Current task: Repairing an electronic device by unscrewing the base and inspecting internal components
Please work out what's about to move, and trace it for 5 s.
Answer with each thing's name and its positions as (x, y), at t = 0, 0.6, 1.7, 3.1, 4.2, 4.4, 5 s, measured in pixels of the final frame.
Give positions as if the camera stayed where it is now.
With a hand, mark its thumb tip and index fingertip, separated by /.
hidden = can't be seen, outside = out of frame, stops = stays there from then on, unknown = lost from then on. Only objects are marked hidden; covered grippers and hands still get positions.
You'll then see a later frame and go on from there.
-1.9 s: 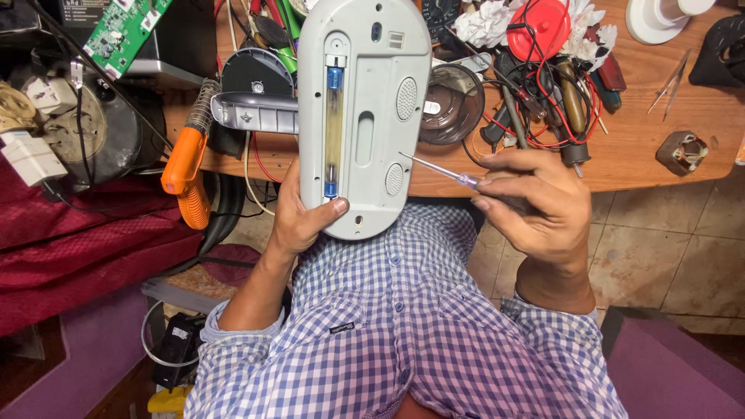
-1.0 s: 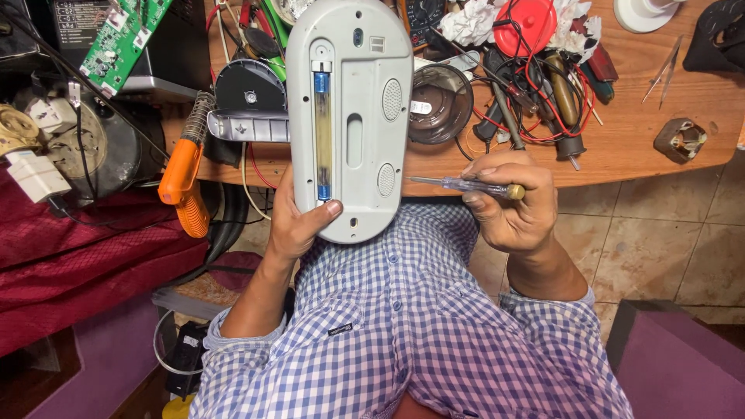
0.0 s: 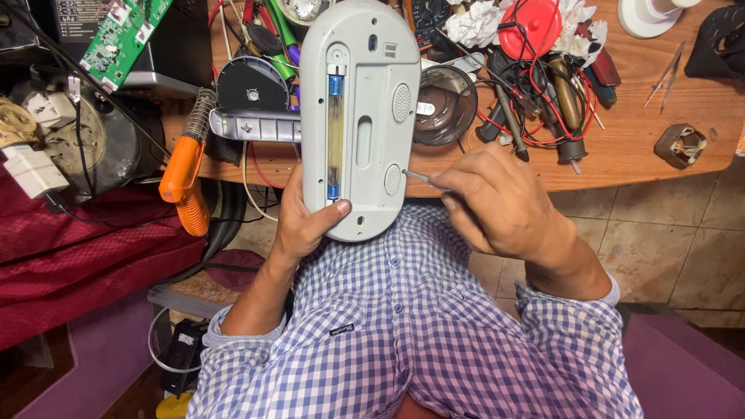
right hand: (446, 195)/(436, 178) (441, 204)/(434, 182) (424, 208)/(429, 181) (437, 200)/(442, 168) (426, 202)/(436, 171) (420, 212)/(439, 168) (424, 202)/(430, 171)

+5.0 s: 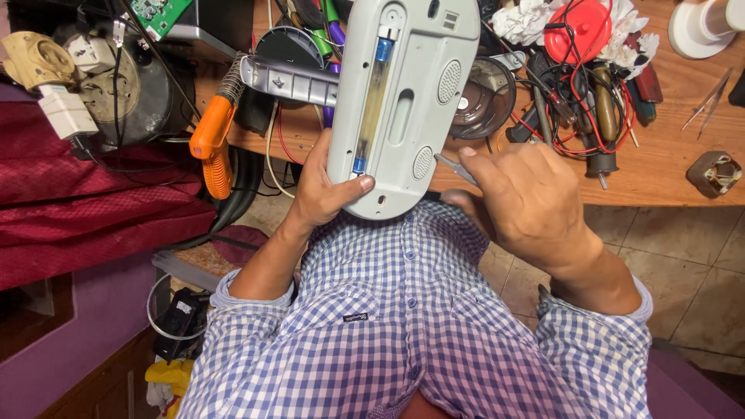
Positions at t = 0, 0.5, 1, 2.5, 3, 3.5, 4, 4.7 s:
white and gray handheld vacuum cleaner: (399, 95) (396, 94) (397, 95) (406, 93) (411, 104) (390, 91) (361, 83) (376, 88)
clear-handled screwdriver: (466, 173) (456, 168) (458, 168) (490, 174) (478, 168) (539, 121) hidden hidden
left hand: (373, 178)/(357, 143) (370, 178)/(353, 144) (373, 177)/(356, 145) (393, 183)/(376, 130) (389, 206)/(375, 156) (370, 194)/(344, 154) (369, 186)/(338, 145) (405, 208)/(372, 152)
right hand: (453, 188)/(463, 157) (460, 179)/(461, 166) (452, 179)/(458, 171) (475, 167)/(478, 126) (457, 158)/(453, 129) (554, 103)/(559, 71) (559, 66)/(563, 46) (428, 147)/(483, 64)

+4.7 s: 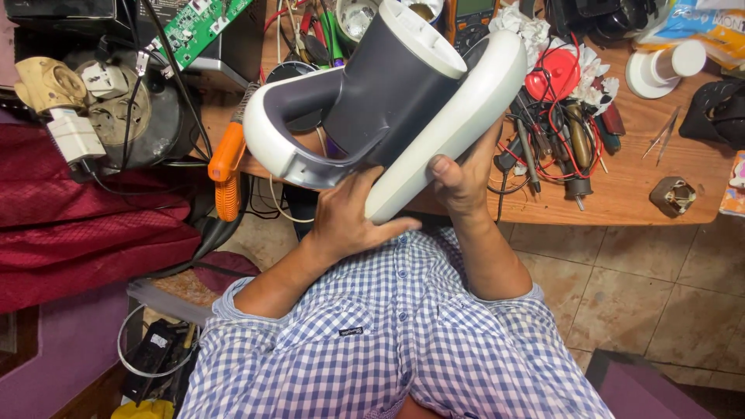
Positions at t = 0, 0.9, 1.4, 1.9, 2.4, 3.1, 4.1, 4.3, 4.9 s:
white and gray handheld vacuum cleaner: (390, 111) (360, 103) (366, 113) (381, 109) (379, 130) (374, 149) (385, 176) (382, 162) (387, 147)
left hand: (414, 222)/(383, 169) (359, 150)/(340, 124) (358, 141)/(335, 154) (401, 199)/(283, 103) (294, 139)/(289, 97) (322, 157)/(330, 144) (316, 130)/(324, 103) (298, 126)/(313, 103) (301, 95)/(320, 68)
right hand: (439, 164)/(486, 92) (406, 196)/(399, 138) (453, 157)/(428, 95) (439, 112)/(431, 77) (423, 103)/(388, 83) (448, 83)/(415, 99) (458, 131)/(441, 128) (454, 147)/(438, 140) (456, 176)/(445, 179)

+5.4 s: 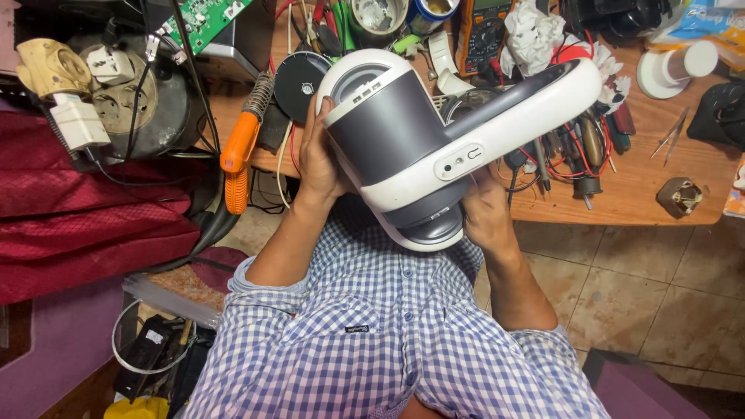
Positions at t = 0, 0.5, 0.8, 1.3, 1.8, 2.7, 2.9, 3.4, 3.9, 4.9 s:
white and gray handheld vacuum cleaner: (399, 145) (375, 148) (348, 148) (377, 157) (393, 160) (390, 162) (387, 161) (386, 166) (398, 172) (383, 193)
smoky transparent dust cup: (473, 109) (473, 109) (495, 115) (513, 116) (564, 82) (534, 112) (523, 116) (512, 120) stops
small oval button cover: hidden hidden hidden (483, 128) (533, 89) (510, 115) (500, 121) (494, 127) stops
left hand: (321, 107)/(331, 88) (311, 120)/(336, 110) (301, 113)/(321, 104) (327, 101)/(346, 101) (355, 96)/(371, 99) (354, 102)/(372, 102) (349, 104)/(365, 100) (344, 108)/(361, 113) (348, 126)/(357, 116) (337, 144)/(347, 113)
right hand: (457, 172)/(439, 160) (448, 175)/(424, 178) (503, 145)/(506, 137) (538, 130)/(542, 110) (591, 97)/(603, 79) (564, 118)/(569, 100) (547, 116)/(562, 100) (579, 115)/(580, 104) (552, 236)/(508, 186) (540, 144)/(533, 133)

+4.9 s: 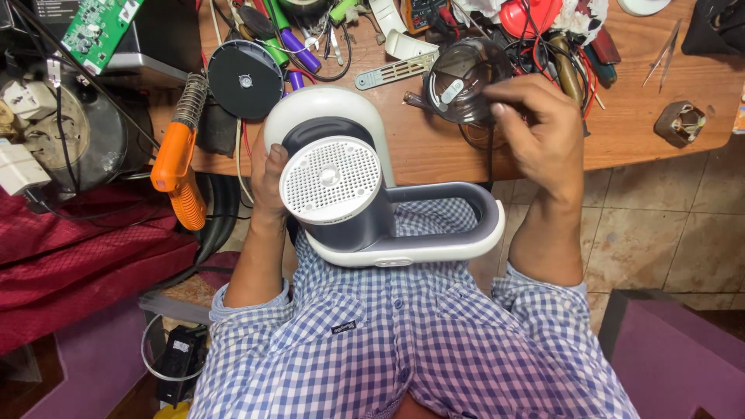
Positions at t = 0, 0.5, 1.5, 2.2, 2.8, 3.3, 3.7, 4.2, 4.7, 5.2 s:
white and gray handheld vacuum cleaner: (341, 186) (342, 176) (346, 162) (347, 165) (345, 164) (340, 159) (344, 149) (351, 144) stops
small oval button cover: (452, 91) hidden hidden (472, 148) (463, 100) (461, 98) (459, 127) (459, 113) hidden hidden
left hand: (276, 145)/(287, 107) (285, 132)/(293, 103) (281, 113)/(298, 98) (284, 115)/(306, 104) (285, 118)/(302, 97) (286, 114)/(302, 97) (297, 121)/(291, 92) (309, 122)/(290, 93) stops
right hand: (497, 104)/(488, 92) (468, 96)/(458, 95) (471, 92)/(468, 86) (483, 157)/(484, 146) (472, 105)/(471, 91) (463, 102)/(474, 96) (454, 131)/(472, 134) (455, 117)/(467, 120) (485, 90)/(490, 83) (478, 132)/(487, 128)

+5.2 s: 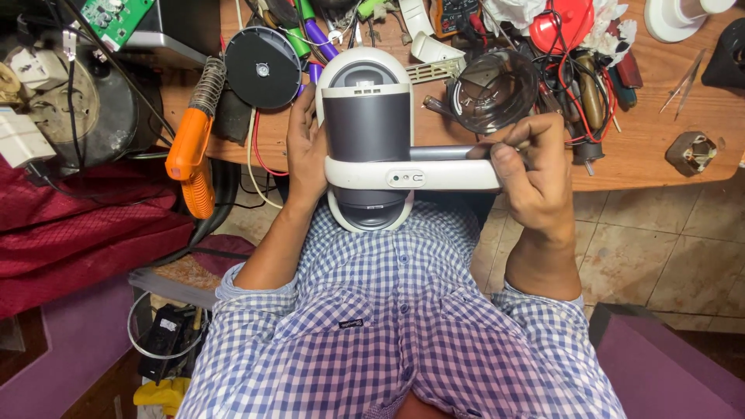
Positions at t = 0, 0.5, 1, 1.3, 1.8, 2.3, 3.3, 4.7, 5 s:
small oval button cover: hidden hidden (501, 131) (445, 173) (413, 161) (410, 159) (408, 174) (412, 164) (409, 165)
left hand: (328, 118)/(310, 85) (366, 195)/(331, 120) (400, 182)/(391, 150) (411, 187)/(410, 160) (391, 166)/(393, 137) (390, 157)/(386, 127) (397, 168)/(399, 141) (397, 168)/(399, 132) (397, 168)/(406, 124)
right hand: (504, 147)/(513, 143) (504, 148)/(519, 147) (505, 132)/(521, 133) (461, 173)/(454, 164) (435, 156)/(425, 118) (432, 164)/(416, 137) (420, 166)/(423, 166) (422, 170)/(416, 168) (418, 167)/(423, 164)

